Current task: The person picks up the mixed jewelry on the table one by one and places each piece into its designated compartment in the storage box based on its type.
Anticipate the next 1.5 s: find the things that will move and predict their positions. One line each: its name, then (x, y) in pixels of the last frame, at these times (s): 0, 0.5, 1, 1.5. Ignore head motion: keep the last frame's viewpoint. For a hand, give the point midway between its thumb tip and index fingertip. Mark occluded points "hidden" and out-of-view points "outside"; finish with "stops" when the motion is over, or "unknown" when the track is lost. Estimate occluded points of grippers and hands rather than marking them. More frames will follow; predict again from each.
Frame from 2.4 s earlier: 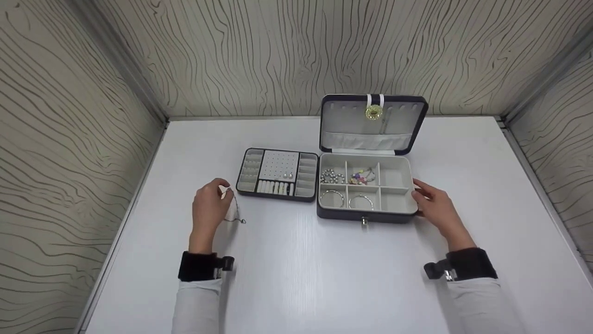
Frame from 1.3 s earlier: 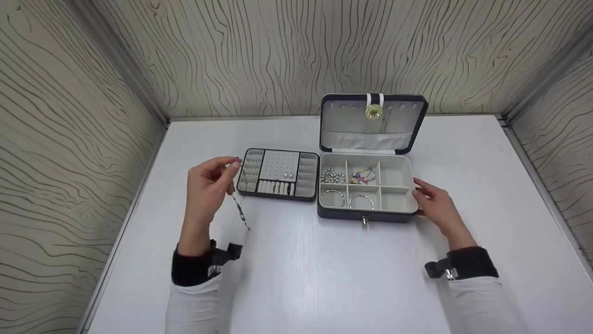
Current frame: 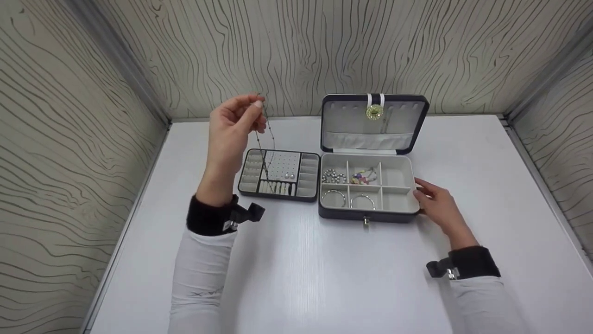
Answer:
thin chain necklace with pendant: (266, 148) (282, 145) (296, 138) (306, 132)
left hand: (270, 111) (285, 101) (305, 96) (315, 95)
right hand: (421, 192) (415, 179) (379, 161) (374, 157)

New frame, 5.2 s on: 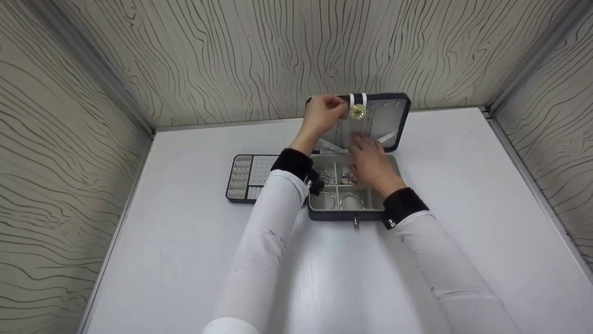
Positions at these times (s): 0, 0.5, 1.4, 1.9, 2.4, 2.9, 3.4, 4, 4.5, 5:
left hand: (353, 115) (347, 121) (337, 140) (338, 147) (335, 153) (301, 161) (247, 176) (233, 191) (236, 193) (238, 196)
right hand: (358, 167) (357, 165) (358, 168) (358, 163) (361, 162) (384, 170) (412, 182) (412, 187) stops

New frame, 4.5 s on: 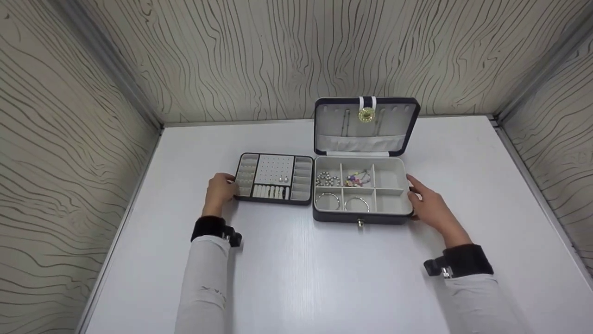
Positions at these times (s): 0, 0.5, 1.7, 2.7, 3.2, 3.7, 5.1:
jewelry tray with ring and earring slots: (273, 178) (274, 180) (265, 184) (261, 180) (301, 181) (335, 184) (363, 184)
left hand: (241, 191) (243, 193) (234, 196) (227, 197) (265, 195) (295, 197) (323, 200)

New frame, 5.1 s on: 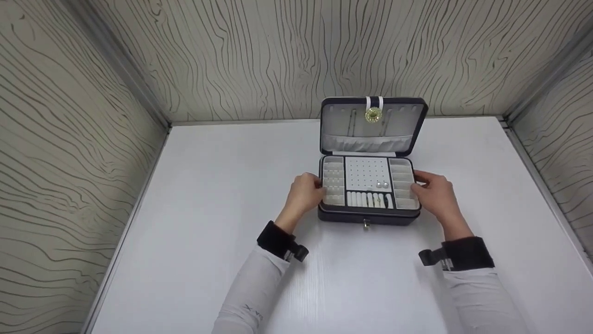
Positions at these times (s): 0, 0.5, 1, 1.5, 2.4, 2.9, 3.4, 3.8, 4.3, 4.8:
right hand: (421, 186) (419, 184) (418, 187) (417, 187) (415, 189) (415, 191) (419, 160) (421, 130) (421, 123) (422, 129)

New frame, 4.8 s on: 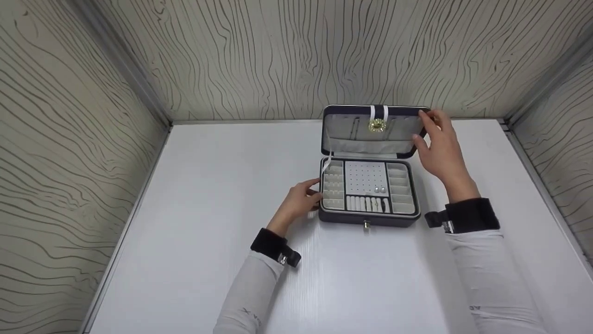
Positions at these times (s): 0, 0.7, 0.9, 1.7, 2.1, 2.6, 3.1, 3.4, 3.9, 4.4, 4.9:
navy jewelry box with hinged lid and gold clasp: (372, 166) (373, 175) (373, 177) (373, 183) stops
left hand: (328, 194) (324, 181) (324, 165) (335, 168) (334, 179) (335, 194) (332, 209) stops
right hand: (424, 132) (432, 155) (434, 161) (430, 184) (411, 202) (384, 222) (380, 240) stops

